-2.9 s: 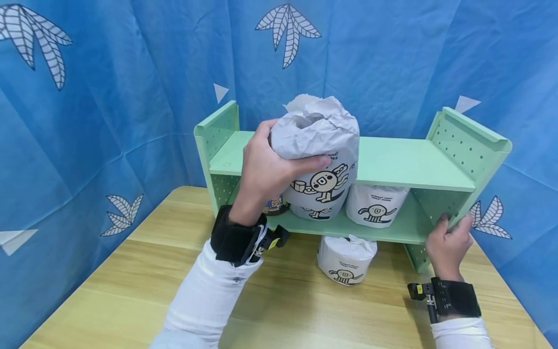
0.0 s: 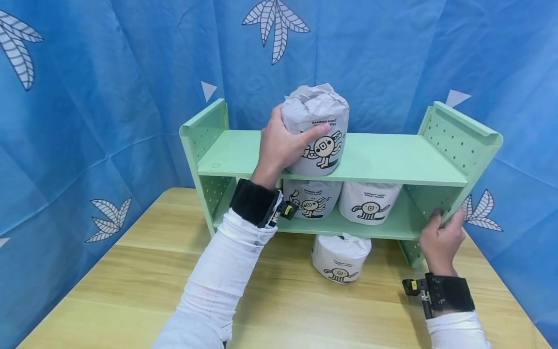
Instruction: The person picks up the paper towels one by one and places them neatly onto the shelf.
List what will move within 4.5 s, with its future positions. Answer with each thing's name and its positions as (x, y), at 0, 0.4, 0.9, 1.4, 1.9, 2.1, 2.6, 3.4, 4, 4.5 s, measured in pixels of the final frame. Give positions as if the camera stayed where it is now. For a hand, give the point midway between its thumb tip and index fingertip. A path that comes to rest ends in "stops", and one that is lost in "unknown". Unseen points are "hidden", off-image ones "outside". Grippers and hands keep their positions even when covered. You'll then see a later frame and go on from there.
left hand: (300, 113) (300, 113) (295, 116) (280, 120) (246, 143) (233, 152) (199, 169) (193, 182) (199, 186) (200, 186)
right hand: (441, 205) (441, 205) (441, 204) (441, 205) (441, 206) (441, 206) (440, 206) (439, 203) (435, 210) (408, 235)

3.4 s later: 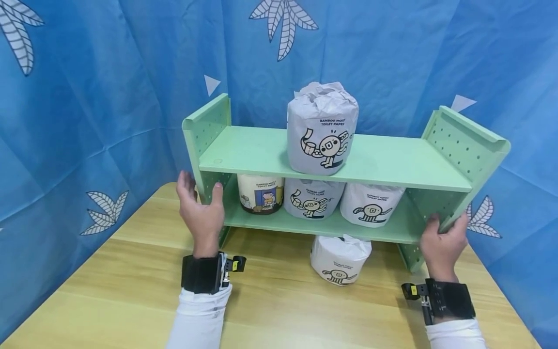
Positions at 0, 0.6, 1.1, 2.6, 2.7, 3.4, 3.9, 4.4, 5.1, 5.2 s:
white wrapped toilet paper roll: (340, 259) (340, 259) (340, 259) (340, 259) (339, 259) (335, 263) (334, 271) (335, 275) stops
right hand: (441, 208) (437, 214) (409, 239) (340, 256) (338, 256) (335, 261) (339, 264) stops

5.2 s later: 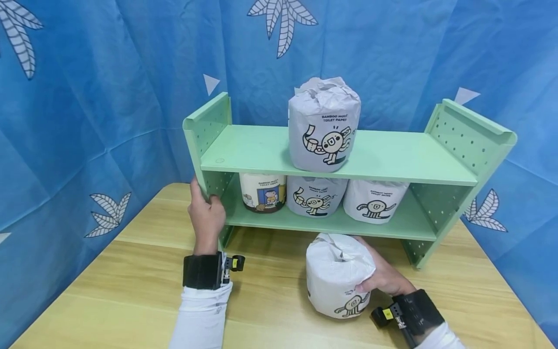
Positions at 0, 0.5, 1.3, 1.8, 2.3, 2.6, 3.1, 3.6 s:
white wrapped toilet paper roll: (339, 275) (338, 278) (344, 271) (352, 264) (354, 262) (355, 259) (361, 252) (367, 244)
right hand: (342, 264) (340, 266) (349, 261) (360, 255) (362, 253) (363, 251) (370, 246) (376, 242)

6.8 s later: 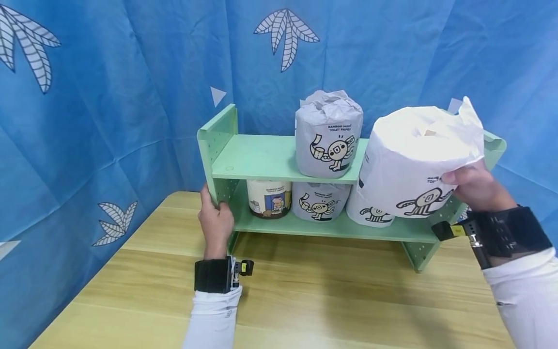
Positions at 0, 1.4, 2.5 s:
white wrapped toilet paper roll: (418, 163) (404, 136) (399, 136)
right hand: (427, 163) (407, 131) (401, 130)

